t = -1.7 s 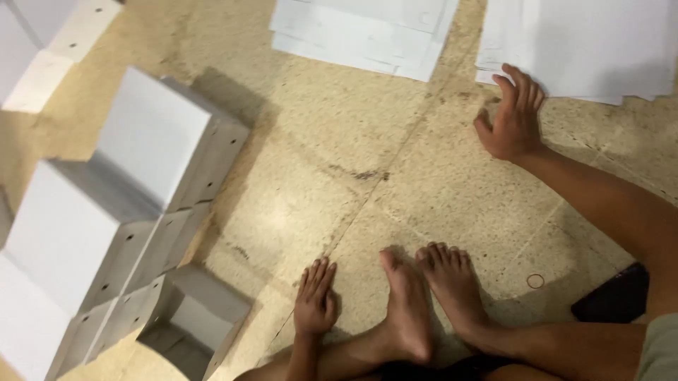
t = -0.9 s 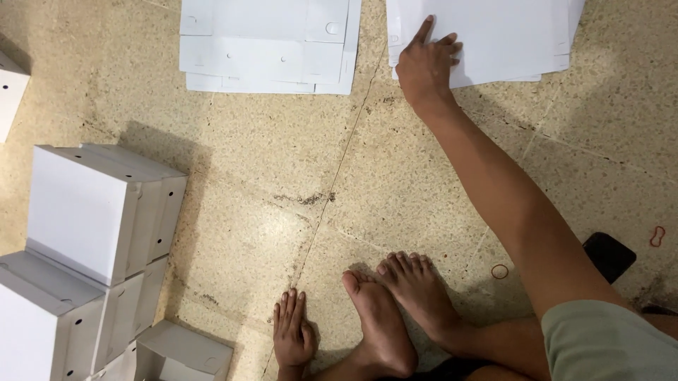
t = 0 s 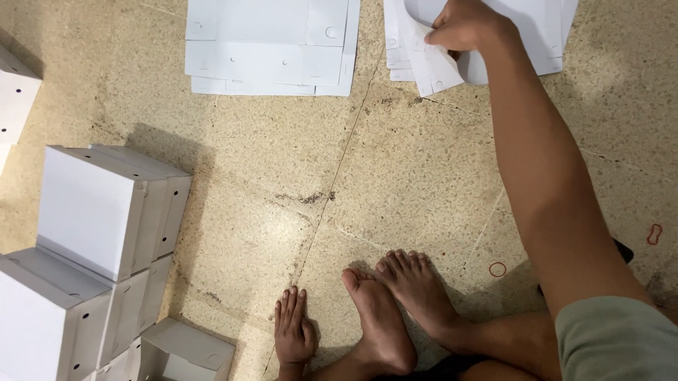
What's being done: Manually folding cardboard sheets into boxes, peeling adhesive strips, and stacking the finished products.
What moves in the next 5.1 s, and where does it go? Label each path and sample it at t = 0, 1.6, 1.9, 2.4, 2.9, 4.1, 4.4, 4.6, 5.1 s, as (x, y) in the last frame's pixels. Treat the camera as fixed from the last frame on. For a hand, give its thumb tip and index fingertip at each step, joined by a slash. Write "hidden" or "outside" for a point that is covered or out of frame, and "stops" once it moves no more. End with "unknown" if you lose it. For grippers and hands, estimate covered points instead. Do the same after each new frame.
grey and white cardboard lid sheet: (450, 51) hidden (231, 244) (221, 317) (221, 307) (227, 310) (222, 319) (218, 318) (218, 307)
left hand: (302, 322)/(301, 293) (310, 319)/(303, 292) (264, 343)/(229, 354) (309, 317)/(290, 297) (293, 319)/(279, 309) (288, 330)/(280, 327) (283, 329)/(276, 332) (267, 330)/(270, 336) (266, 326)/(267, 323)

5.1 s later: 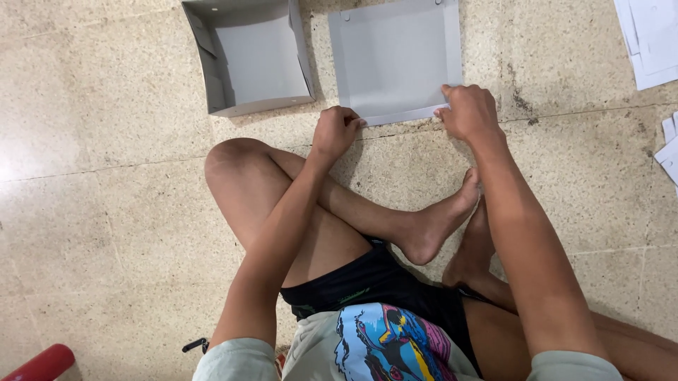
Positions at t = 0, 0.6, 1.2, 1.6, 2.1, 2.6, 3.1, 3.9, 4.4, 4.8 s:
grey and white cardboard lid sheet: (395, 61) (398, 63) (402, 60) (404, 56) (404, 61) (407, 55) stops
left hand: (364, 122)/(361, 122) (372, 140)/(374, 123) (393, 141)/(392, 100) (395, 139)/(394, 99) (392, 139)/(398, 100) (388, 132)/(395, 95) (395, 138)/(401, 100) stops
right hand: (438, 114)/(440, 93) (418, 130)/(428, 97) (420, 128)/(427, 96) (421, 131)/(425, 95) (409, 137)/(415, 103) (412, 134)/(418, 101) (411, 134)/(416, 100) (408, 134)/(423, 98) (409, 134)/(418, 98) (408, 134)/(417, 100)

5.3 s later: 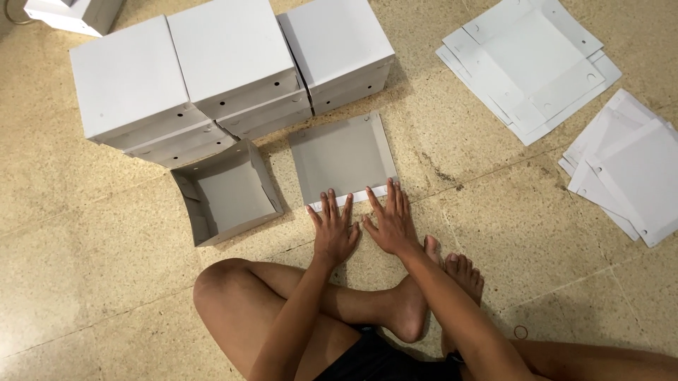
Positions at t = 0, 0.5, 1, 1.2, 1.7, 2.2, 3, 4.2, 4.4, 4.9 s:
grey and white cardboard lid sheet: (343, 161) (343, 161) (342, 162) (348, 162) (375, 178) (378, 166) (367, 174) (352, 178) stops
left hand: (357, 225)/(352, 194) (356, 225)/(352, 194) (356, 225)/(352, 195) (356, 233)/(362, 202) (354, 235)/(348, 204) (347, 220)/(342, 192) (352, 225)/(348, 217) (314, 213)/(311, 202) stops
right hand: (364, 218)/(369, 188) (362, 216)/(373, 184) (362, 219)/(371, 187) (363, 221)/(372, 191) (350, 238)/(347, 209) (379, 210)/(383, 186) (389, 208)/(389, 192) (405, 207)/(400, 194) (402, 215)/(397, 192) (407, 204)/(401, 192)

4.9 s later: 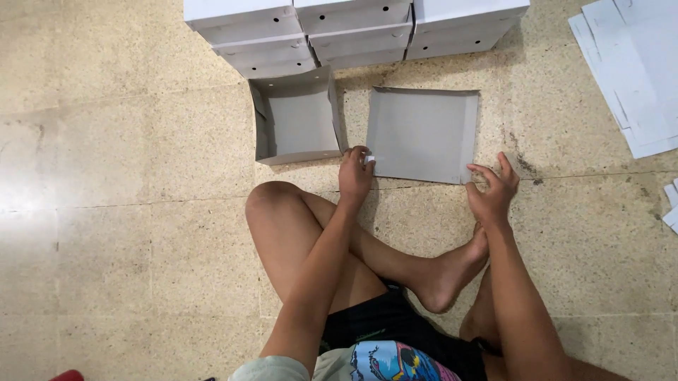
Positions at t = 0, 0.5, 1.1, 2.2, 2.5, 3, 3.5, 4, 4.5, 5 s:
grey and white cardboard lid sheet: (423, 135) (422, 135) (422, 132) (422, 129) (422, 127) (420, 127) stops
left hand: (372, 163)/(367, 154) (373, 168)/(372, 168) (388, 170)/(375, 167) (395, 187)/(391, 160) (402, 188)/(402, 158) (400, 185)/(403, 157) (401, 186)/(406, 157) (402, 185)/(405, 156) (408, 194)/(420, 164) (405, 190)/(412, 160)
right hand: (471, 183)/(469, 168) (470, 172)/(472, 166) (456, 180)/(458, 169) (446, 185)/(447, 162) (443, 184)/(447, 161) (444, 189)/(444, 158) (436, 187)/(429, 158) (442, 188)/(430, 158) (446, 192)/(444, 156) (437, 189)/(440, 155)

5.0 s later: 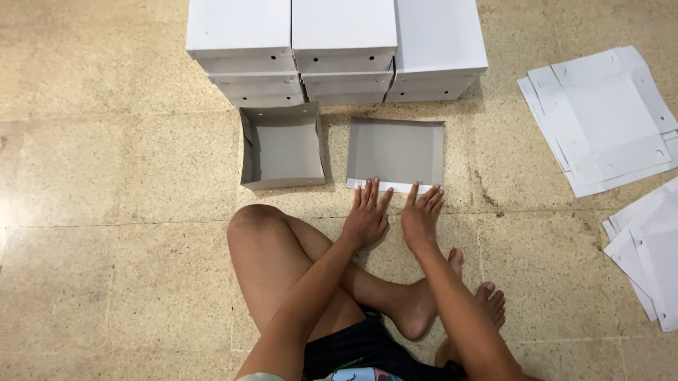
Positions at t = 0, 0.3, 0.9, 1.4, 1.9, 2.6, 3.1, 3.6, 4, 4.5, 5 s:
grey and white cardboard lid sheet: (396, 155) (398, 155) (391, 161) (390, 159) (400, 159) (406, 157) (410, 157) (408, 161) (394, 161) (397, 165) (393, 160)
left hand: (386, 215)/(393, 187) (387, 215)/(389, 182) (374, 203)/(379, 197) (375, 203)/(382, 198) (367, 202)/(364, 186) (355, 187)/(355, 187) (363, 186)/(365, 182) (365, 187)/(353, 165) (398, 216)/(393, 200) (391, 214)/(382, 201) (366, 206)/(349, 185)
right hand: (416, 215)/(418, 183) (427, 210)/(441, 184) (430, 205)/(435, 194) (424, 204)/(428, 191) (441, 195)/(444, 192) (447, 195)/(453, 190) (442, 197)/(451, 187) (439, 198)/(443, 188) (433, 196)/(441, 189) (444, 194)/(452, 183) (437, 195)/(439, 197)

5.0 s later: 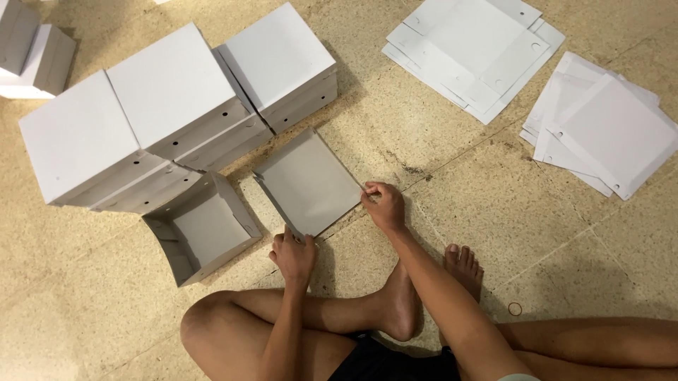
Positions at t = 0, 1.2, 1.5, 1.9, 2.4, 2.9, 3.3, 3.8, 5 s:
left hand: (309, 238)/(286, 227) (289, 234)/(290, 236) (296, 233)/(286, 227) (307, 243)/(287, 225) (300, 227)/(290, 220) (294, 230)/(288, 222) (305, 228)/(294, 206) (332, 236)/(337, 230) (297, 235)/(291, 224)
right hand: (364, 194)/(367, 194) (359, 195)/(360, 189) (362, 193)/(364, 190) (368, 192)/(369, 186) (362, 206)/(355, 184) (361, 197)/(358, 183) (360, 201)/(359, 186) (367, 199)/(359, 188) (373, 190)/(369, 176)

